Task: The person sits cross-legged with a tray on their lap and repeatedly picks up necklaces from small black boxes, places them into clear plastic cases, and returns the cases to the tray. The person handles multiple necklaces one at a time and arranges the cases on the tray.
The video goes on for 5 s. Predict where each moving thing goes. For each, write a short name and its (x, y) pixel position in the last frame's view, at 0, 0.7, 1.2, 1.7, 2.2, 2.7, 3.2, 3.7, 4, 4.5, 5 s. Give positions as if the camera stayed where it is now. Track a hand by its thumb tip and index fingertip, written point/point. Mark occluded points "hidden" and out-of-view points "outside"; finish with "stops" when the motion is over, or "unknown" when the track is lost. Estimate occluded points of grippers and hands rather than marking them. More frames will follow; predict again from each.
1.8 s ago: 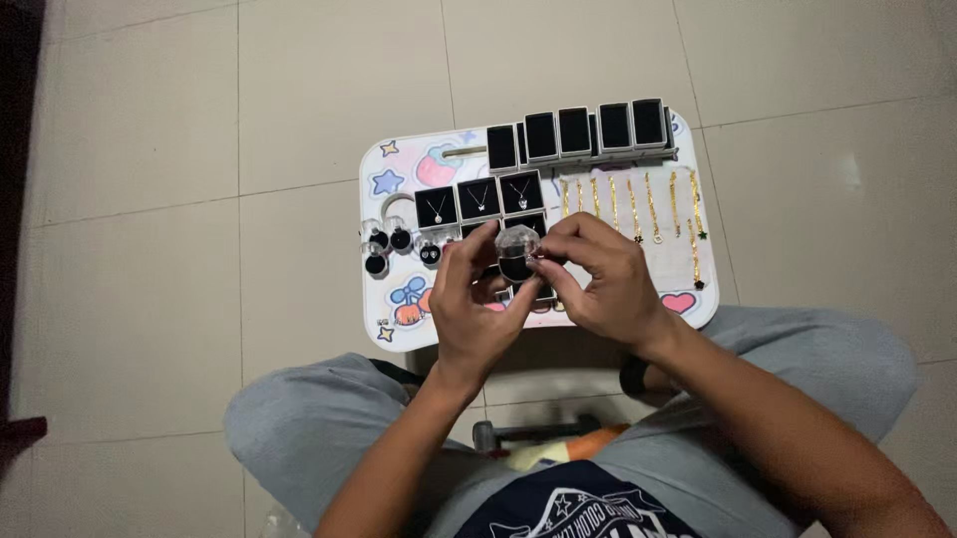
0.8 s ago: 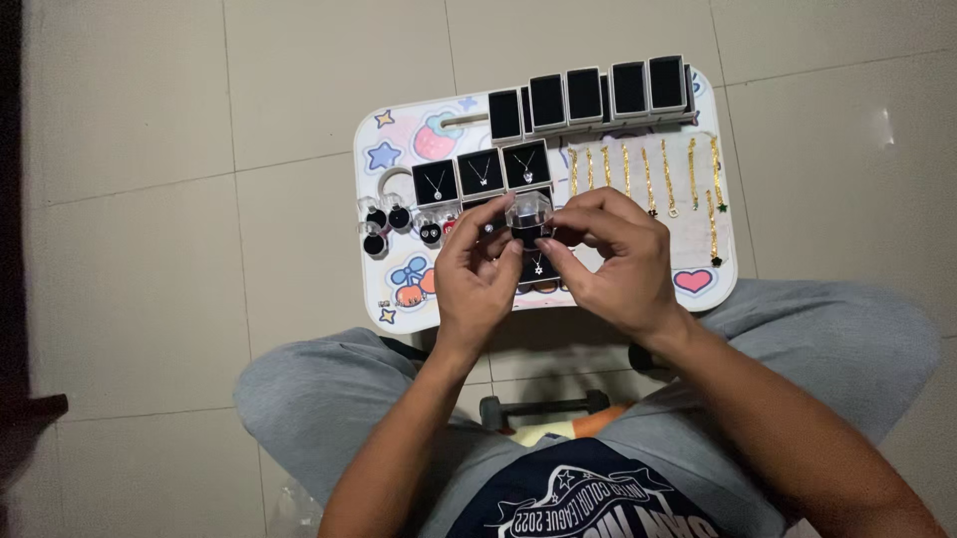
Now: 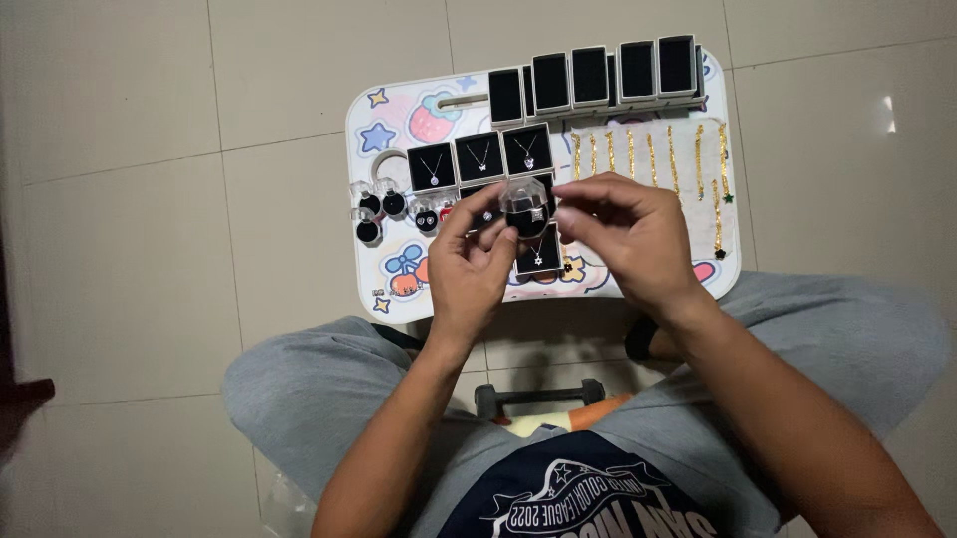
clear plastic case with black insert: (525, 209) (534, 210) (531, 204) (501, 199) (511, 204) (521, 206) stops
square silver stud earring: (537, 215) (547, 214) (542, 210) (514, 204) (522, 208) (533, 212) (531, 211) (540, 217) stops
left hand: (513, 231)/(504, 184) (518, 232)/(516, 188) (517, 228)/(511, 183) (485, 220)/(481, 181) (493, 224)/(490, 185) (506, 229)/(504, 187) (502, 228)/(498, 187) (514, 232)/(508, 192) stops
right hand: (563, 220)/(556, 194) (548, 212)/(545, 198) (545, 209)/(546, 195) (560, 193)/(550, 184) (548, 217)/(543, 197) (543, 225)/(544, 204) (548, 229)/(547, 205) (545, 227)/(544, 207) (541, 218)/(553, 213) (561, 230)/(540, 216) (554, 223)/(558, 206)

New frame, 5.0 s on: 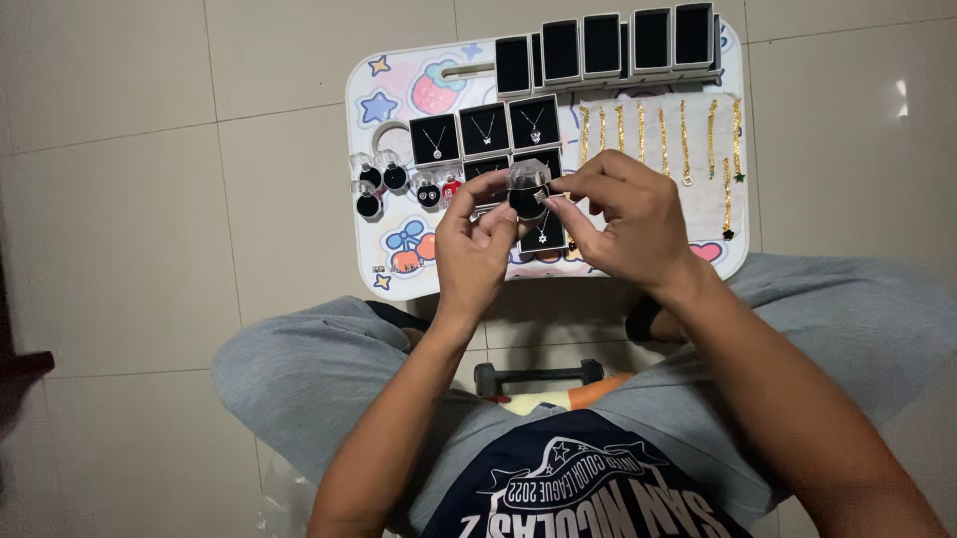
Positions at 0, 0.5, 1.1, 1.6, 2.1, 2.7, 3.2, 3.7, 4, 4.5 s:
right hand: (555, 206)/(559, 188) (553, 205)/(553, 186) (547, 204)/(543, 193) (547, 201)/(545, 187) (548, 207)/(544, 194) (555, 192)/(550, 182) (539, 189)/(544, 186) (559, 178)/(552, 179) (554, 202)/(551, 163) (533, 212)/(529, 198)

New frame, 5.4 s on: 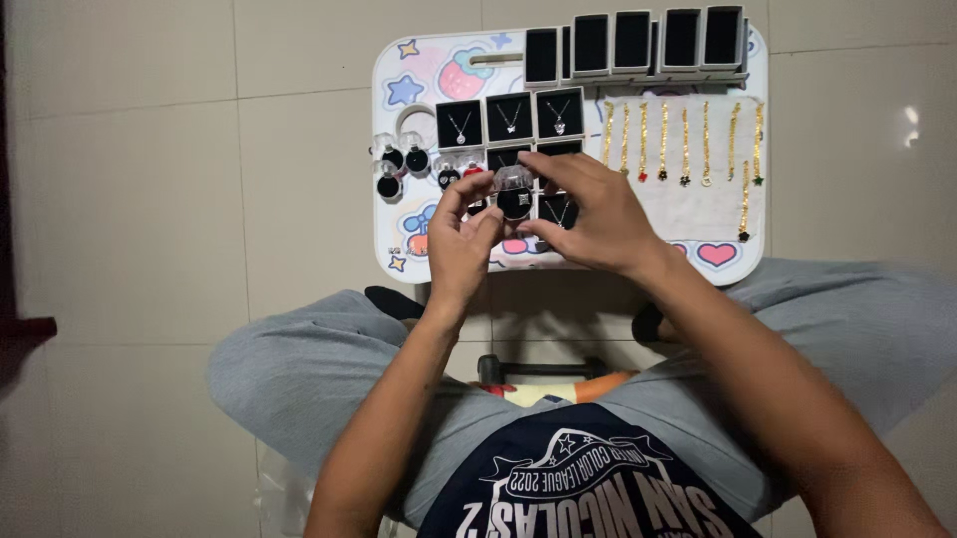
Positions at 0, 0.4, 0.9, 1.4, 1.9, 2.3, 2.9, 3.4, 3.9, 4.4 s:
clear plastic case with black insert: (514, 194) (459, 211) (456, 210) (463, 209) stops
square silver stud earring: (523, 199) (468, 215) (464, 212) (469, 211) stops
left hand: (496, 210)/(490, 177) (451, 224)/(438, 191) (448, 223)/(442, 194) (450, 197)/(443, 179) (457, 199)/(452, 187) (460, 194)/(455, 183) (454, 193)/(449, 182) (428, 249)/(418, 232) (432, 249)/(424, 233) (455, 217)/(443, 204)
right hand: (525, 231)/(524, 155) (476, 238)/(452, 171) (463, 233)/(460, 170) (470, 228)/(478, 171) (468, 229)/(476, 177) (480, 243)/(483, 207) (478, 243)/(482, 213) (459, 248)/(459, 234) stops

